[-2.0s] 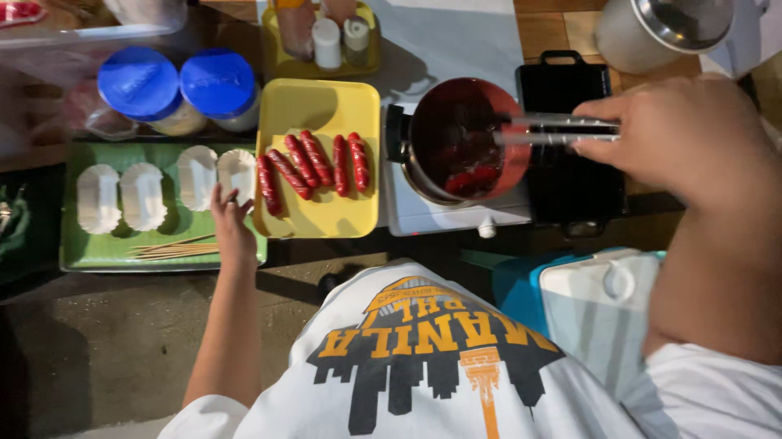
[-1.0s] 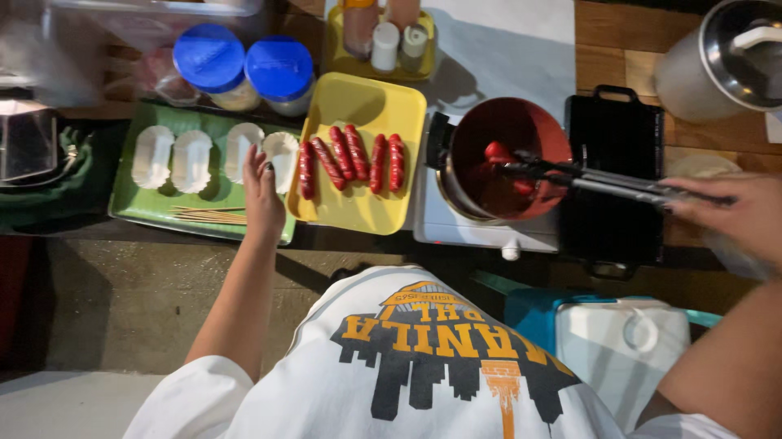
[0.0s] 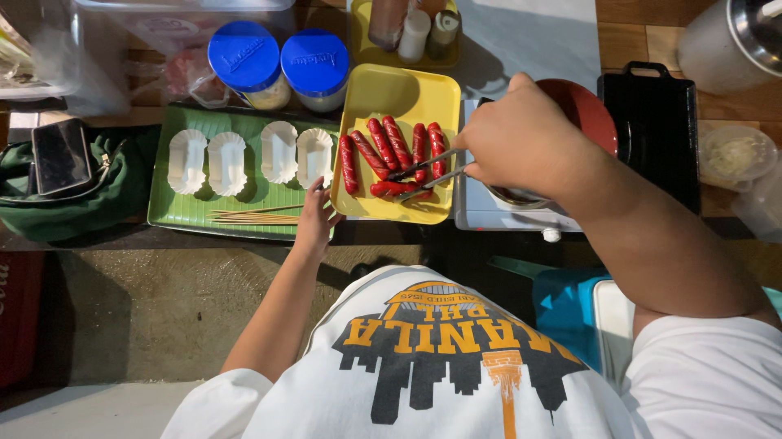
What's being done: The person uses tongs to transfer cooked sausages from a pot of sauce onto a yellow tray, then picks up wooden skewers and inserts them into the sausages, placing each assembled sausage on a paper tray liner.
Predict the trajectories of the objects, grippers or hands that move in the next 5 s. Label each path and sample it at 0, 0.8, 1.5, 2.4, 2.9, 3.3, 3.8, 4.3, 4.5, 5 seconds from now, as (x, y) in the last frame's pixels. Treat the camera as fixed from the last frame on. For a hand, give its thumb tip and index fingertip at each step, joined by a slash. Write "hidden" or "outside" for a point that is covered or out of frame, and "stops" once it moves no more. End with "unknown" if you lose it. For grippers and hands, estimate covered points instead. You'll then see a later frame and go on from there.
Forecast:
metal tongs with black tips: (450, 166) (622, 133) (626, 161) (434, 78) (438, 69) (439, 57) (455, 69) (397, 139) (389, 149) (360, 174)
red sausage: (528, 150) (528, 150) (534, 134) (385, 105) (381, 98) (382, 92) stops
left hand: (318, 187)/(322, 174) (309, 200)/(304, 186) (310, 192)/(304, 179) (327, 192)/(329, 176) (325, 190)/(328, 173) (320, 184)/(325, 168) (319, 189)/(314, 161) (396, 189)/(410, 184) (383, 198)/(396, 199) (366, 217)/(381, 219)
right hand: (473, 173)/(461, 156) (674, 145)/(663, 112) (691, 191)/(685, 169) (459, 83)/(454, 58) (467, 75)/(460, 45) (457, 67)/(454, 38) (481, 110)/(492, 99) (437, 233)/(429, 227) (543, 247)/(527, 245) (537, 221)/(557, 223)

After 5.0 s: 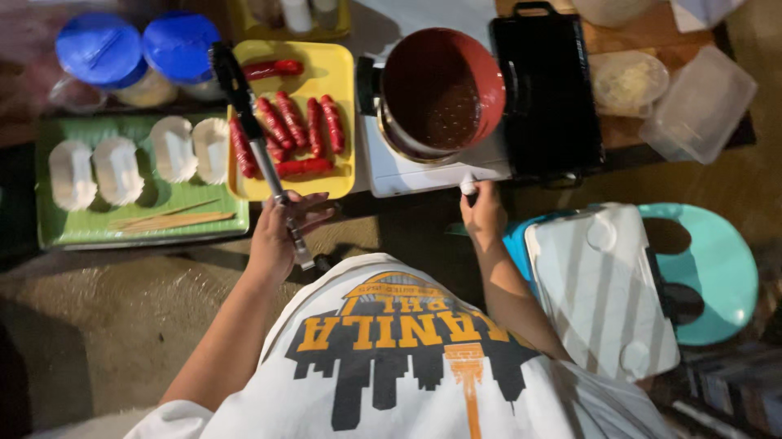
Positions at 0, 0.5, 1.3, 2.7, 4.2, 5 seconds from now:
metal tongs with black tips: (263, 159) (257, 169) (285, 142) (397, 165) (230, 154) (192, 160)
red sausage: (304, 167) (304, 167) (304, 167) (315, 170) (184, 57) (140, 66)
wooden skewer: hidden hidden hidden (212, 207) (128, 179) (84, 181)
left hand: (280, 202)/(296, 201) (280, 203)/(293, 202) (219, 211)/(223, 192) (198, 238)/(209, 228) (115, 227)/(127, 212) (76, 229)/(86, 211)
right hand: (460, 178)/(480, 177) (465, 180)/(480, 171) (260, 170)/(257, 176) (408, 183)/(401, 152) (241, 193)/(234, 186) (206, 206)/(200, 193)

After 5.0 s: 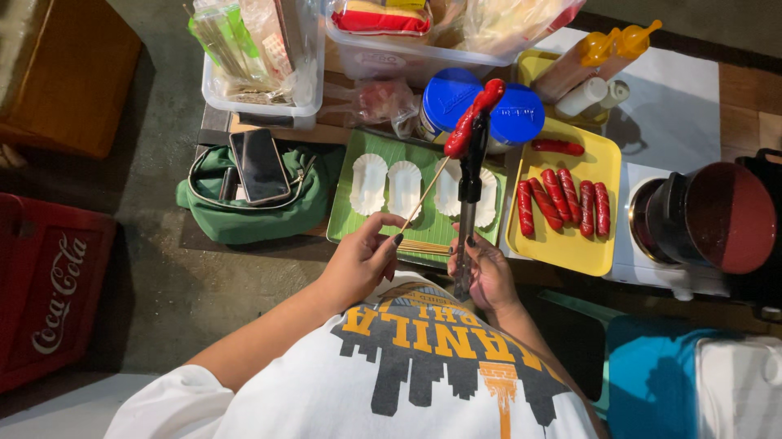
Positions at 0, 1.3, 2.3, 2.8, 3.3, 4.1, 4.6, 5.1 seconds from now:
metal tongs with black tips: (469, 201) (451, 199) (437, 211) (429, 210) (424, 214) (476, 223) (492, 228) (527, 227)
red sausage: (473, 118) (418, 141) (398, 170) (387, 174) (371, 187) (358, 186) stops
wooden skewer: (419, 205) (389, 197) (381, 214) (379, 222) (368, 231) (358, 222) stops
left hand: (397, 242)/(407, 229) (375, 230)/(382, 209) (375, 224)/(376, 223) (374, 236)/(382, 243) (361, 240)/(370, 245) (357, 228)/(355, 224) (344, 231)/(342, 223) (340, 228)/(326, 217)
right hand: (472, 246)/(457, 229) (464, 239)/(442, 226) (454, 243)/(444, 239) (447, 240)/(437, 227) (448, 242)/(439, 232) (490, 246)/(479, 238) (505, 253)/(492, 245) (539, 256)/(525, 251)

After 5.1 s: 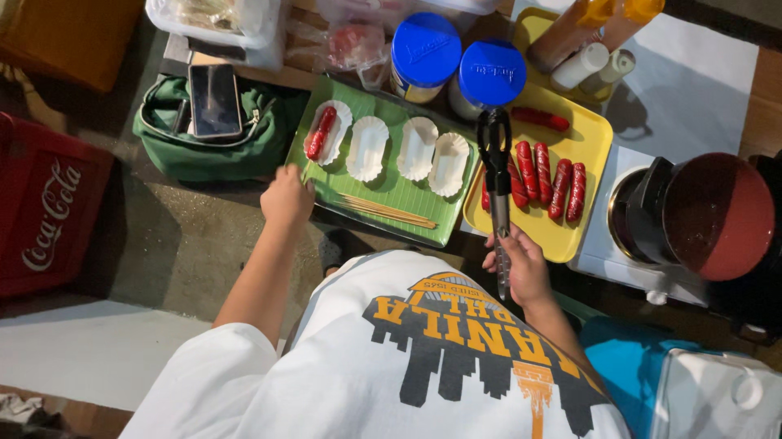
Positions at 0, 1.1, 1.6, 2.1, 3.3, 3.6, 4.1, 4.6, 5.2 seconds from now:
metal tongs with black tips: (500, 205) (533, 235) (528, 242) (516, 202) (482, 169) (482, 168) (479, 166) (454, 184) (460, 182)
red sausage: (487, 191) (487, 191) (490, 176) (520, 90) (484, 53) (481, 51) (477, 50) (435, 78) (423, 71)
wooden skewer: hidden (393, 188) (353, 153) (383, 144) (406, 165) (412, 170) (409, 166) (391, 169) (385, 152)
left hand: (311, 184)/(297, 171) (369, 194)/(373, 186) (353, 173)/(361, 169) (382, 176)/(395, 164) (395, 204)/(406, 175) (397, 204)/(411, 179) (396, 200)/(410, 175) (390, 187)/(400, 161) (381, 177)/(395, 174)
right hand: (507, 236)/(495, 231) (541, 264)/(561, 245) (535, 268)/(547, 256) (516, 237)/(510, 221) (484, 209)/(475, 191) (482, 207)/(472, 191) (479, 208)/(469, 194) (460, 227)/(453, 215) (469, 222)/(459, 201)

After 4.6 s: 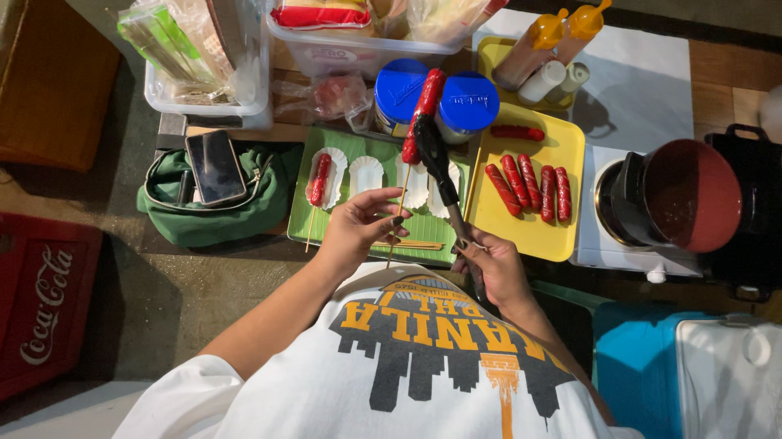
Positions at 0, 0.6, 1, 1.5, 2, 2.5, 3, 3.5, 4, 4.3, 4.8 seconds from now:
metal tongs with black tips: (452, 205) (458, 203) (470, 172) (466, 178) (451, 189) (440, 190) (425, 196) (458, 201) (487, 203) (589, 178) (549, 222)
red sausage: (422, 116) (410, 111) (426, 132) (418, 148) (403, 165) (390, 170) (336, 179) (332, 176) stops
wooden skewer: (401, 205) (390, 190) (397, 192) (394, 201) (384, 212) (375, 214) (331, 218) (327, 212) (322, 217) stops
left hand: (396, 219)/(400, 193) (385, 211)/(397, 206) (390, 217)/(402, 213) (388, 219)/(403, 213) (381, 221)/(397, 217) (372, 225)/(387, 228) (334, 225)/(345, 228) (328, 216)/(338, 220) (324, 228)/(304, 212) (380, 244)/(382, 229) (391, 242)/(390, 238)
right hand: (466, 244)/(456, 234) (474, 238)/(459, 220) (488, 212)/(473, 199) (481, 219)/(474, 199) (467, 227)/(459, 208) (459, 224)/(450, 208) (439, 222)/(436, 206) (468, 231)/(464, 216) (497, 233)/(493, 215) (593, 223)/(610, 198) (557, 250)/(567, 224)

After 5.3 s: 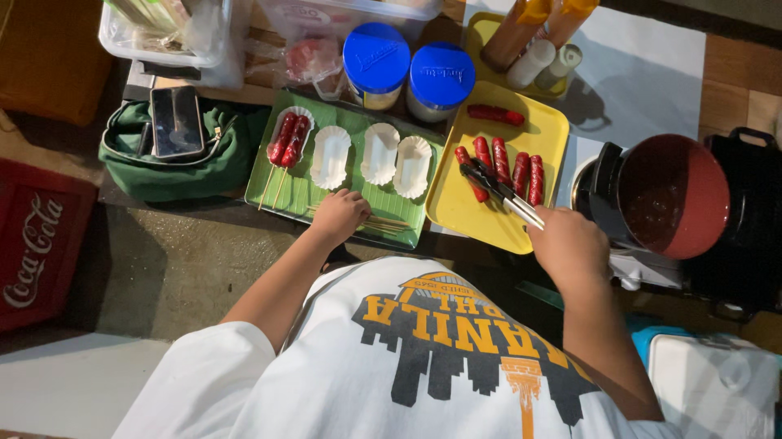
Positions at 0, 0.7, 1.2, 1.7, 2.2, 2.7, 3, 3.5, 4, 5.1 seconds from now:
metal tongs with black tips: (519, 207) (522, 206) (524, 194) (524, 195) (523, 193) (519, 196) (510, 200) (500, 209) (506, 203) (503, 209)
red sausage: (472, 173) (502, 125) (521, 106) (520, 107) (524, 103) (522, 107) (509, 110) (495, 126) (499, 136) (473, 159)
wooden skewer: hidden (386, 194) (397, 170) (416, 222) (433, 214) (454, 202) (450, 199) (449, 197) (445, 188) (435, 199)
left hand: (365, 217)/(365, 214) (379, 181)/(384, 171) (407, 202)/(409, 196) (412, 211)/(436, 198) (425, 240)/(434, 223) (434, 227)/(449, 224) (434, 221)/(449, 217) (434, 212)/(449, 214) (425, 210)/(437, 209) (422, 214)/(435, 220)
right hand: (529, 228)/(533, 214) (530, 237)/(519, 226) (526, 230)/(513, 213) (526, 233)/(514, 217) (525, 233)/(511, 212) (519, 236)/(506, 217) (507, 239)/(499, 222) (499, 249)/(491, 233) (514, 241)/(493, 220) (502, 246)/(499, 227)

